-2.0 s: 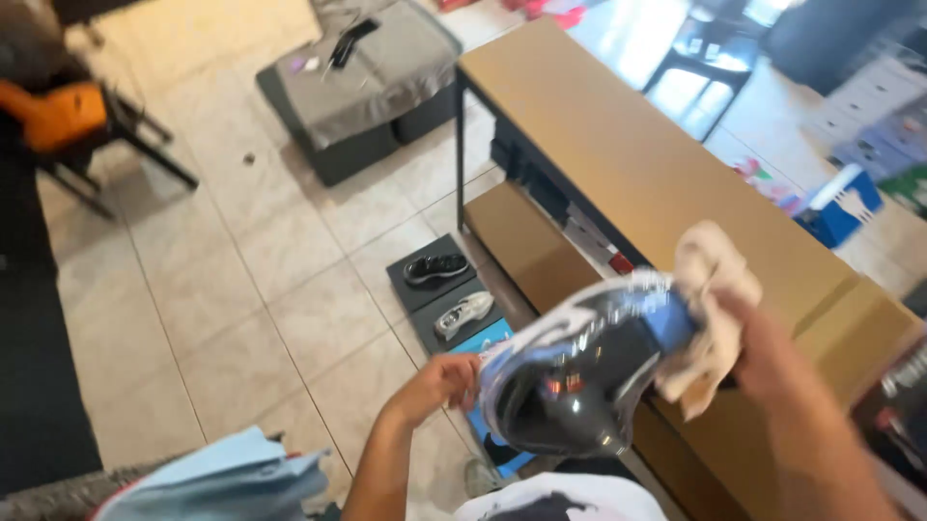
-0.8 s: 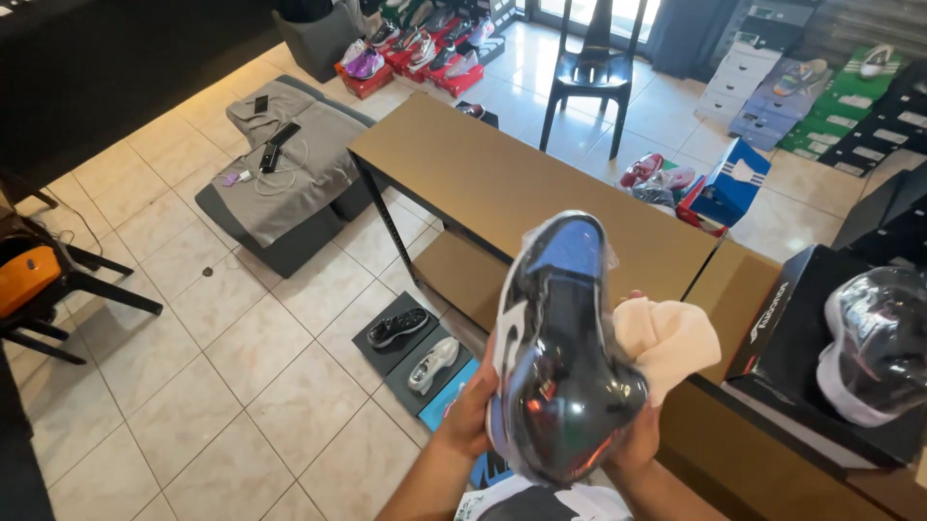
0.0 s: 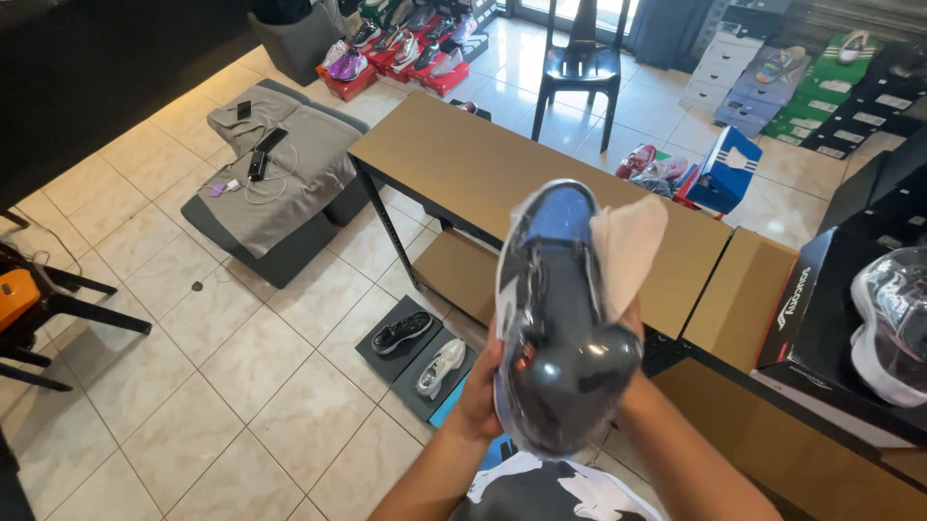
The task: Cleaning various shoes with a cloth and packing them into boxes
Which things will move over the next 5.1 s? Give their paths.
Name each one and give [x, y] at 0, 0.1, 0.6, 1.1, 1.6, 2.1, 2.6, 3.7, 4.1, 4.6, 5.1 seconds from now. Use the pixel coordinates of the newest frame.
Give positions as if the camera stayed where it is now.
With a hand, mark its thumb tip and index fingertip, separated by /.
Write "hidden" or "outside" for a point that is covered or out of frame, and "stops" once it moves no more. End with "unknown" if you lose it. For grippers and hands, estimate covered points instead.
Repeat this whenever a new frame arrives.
plastic-wrapped blue, black and white high-top sneaker: [559, 321] [552, 316] [502, 338] [541, 380] [569, 378] [567, 362] [570, 359] [503, 293] [465, 265] [437, 269] [421, 276]
beige cleaning cloth: [627, 253] [617, 249] [561, 329] [577, 304] [566, 235] [586, 198] [598, 191] [517, 284] [518, 295] [498, 284] [506, 280]
left hand: [496, 340]/[508, 298] [498, 344]/[508, 304] [516, 370]/[534, 333] [490, 362]/[516, 332] [527, 382]/[513, 321] [529, 379]/[515, 321] [528, 384]/[514, 326] [509, 343]/[486, 312] [474, 326]/[435, 291] [451, 324]/[406, 299] [445, 328]/[390, 305]
right hand: [600, 305]/[615, 244] [591, 306]/[607, 245] [553, 372]/[573, 309] [598, 324]/[574, 279] [573, 276]/[561, 231] [600, 208]/[605, 171] [604, 216]/[603, 200] [519, 327]/[493, 297] [505, 351]/[490, 300] [475, 346]/[465, 306] [481, 341]/[475, 299]

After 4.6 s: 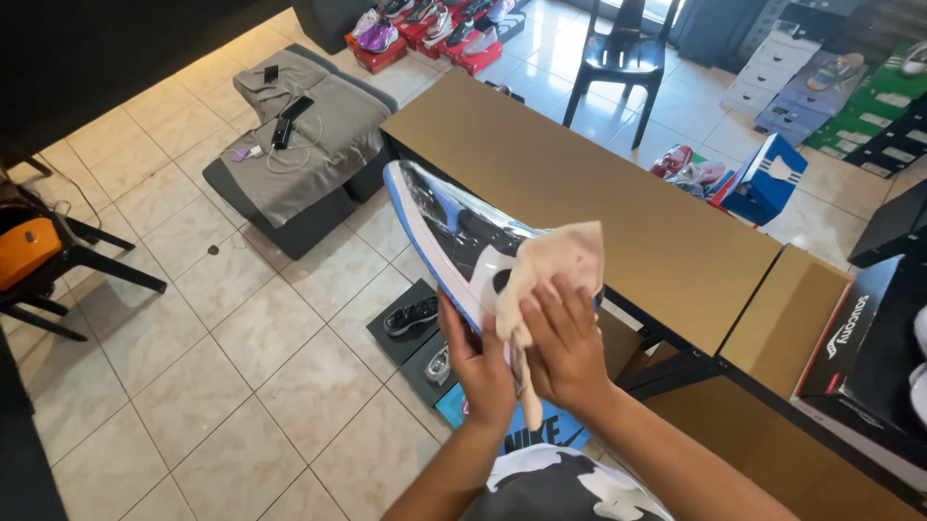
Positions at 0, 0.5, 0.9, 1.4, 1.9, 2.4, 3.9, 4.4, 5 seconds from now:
plastic-wrapped blue, black and white high-top sneaker: [482, 260] [467, 267] [468, 266] [477, 250] [465, 266] [518, 286] [543, 256] [614, 286] [578, 292]
beige cleaning cloth: [550, 282] [563, 279] [581, 271] [536, 268] [577, 335] [654, 344] [579, 337] [650, 391] [726, 278]
left hand: [493, 320]/[447, 289] [489, 323]/[432, 294] [474, 330]/[428, 300] [504, 334]/[460, 299] [450, 328]/[407, 302] [471, 336]/[445, 302] [547, 365]/[526, 316] [624, 436]/[599, 399] [482, 334]/[513, 316]
right hand: [520, 346]/[513, 303] [530, 342]/[527, 297] [568, 347]/[554, 307] [520, 309]/[521, 251] [537, 375]/[577, 340] [598, 331]/[579, 305] [561, 355]/[583, 290] [686, 334]/[662, 293] [651, 335]/[627, 343]

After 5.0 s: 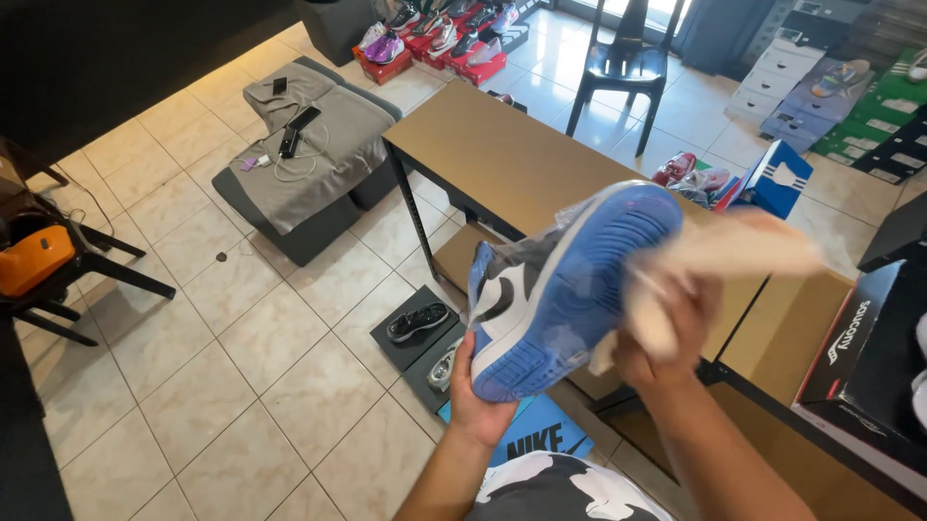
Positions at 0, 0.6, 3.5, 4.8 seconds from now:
plastic-wrapped blue, black and white high-top sneaker: [565, 292] [559, 278] [504, 303] [520, 270]
beige cleaning cloth: [695, 272] [546, 284] [607, 248] [564, 252]
left hand: [471, 333]/[503, 317] [467, 330]/[498, 314] [497, 390]/[417, 363] [497, 332]/[423, 286]
right hand: [626, 327]/[605, 336] [530, 340]/[514, 299] [616, 256]/[616, 219] [535, 338]/[533, 326]

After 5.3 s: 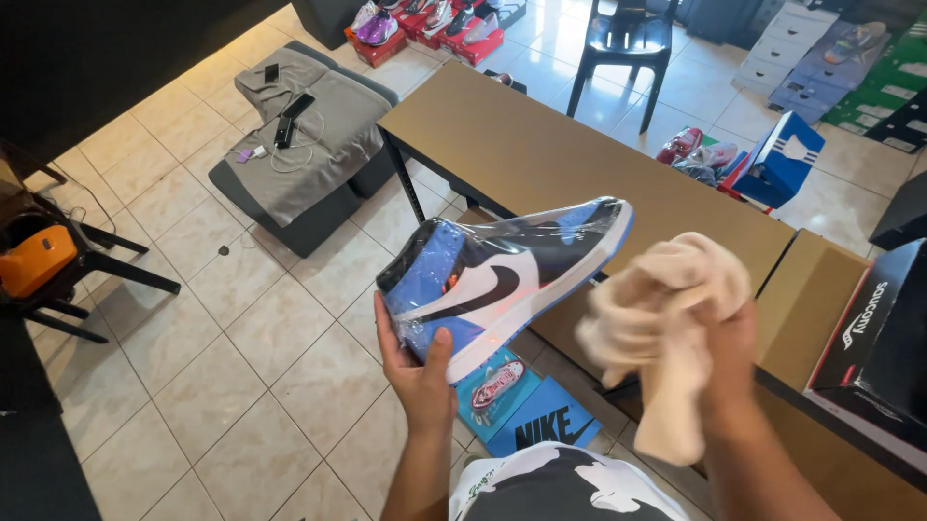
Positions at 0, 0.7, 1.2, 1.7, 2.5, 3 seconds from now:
plastic-wrapped blue, black and white high-top sneaker: [500, 282] [534, 273] [558, 304] [525, 275] [591, 305] [656, 249]
beige cleaning cloth: [669, 321] [515, 327] [676, 241] [547, 363] [625, 376] [624, 387]
left hand: [444, 330]/[380, 295] [497, 337]/[420, 298] [467, 342]/[475, 317] [472, 336]/[435, 314] [584, 394]/[511, 382] [648, 309]/[591, 251]
right hand: [693, 294]/[690, 251] [517, 351]/[533, 299] [693, 238]/[688, 230] [586, 322]/[586, 328] [593, 326]/[593, 311] [614, 361]/[618, 331]

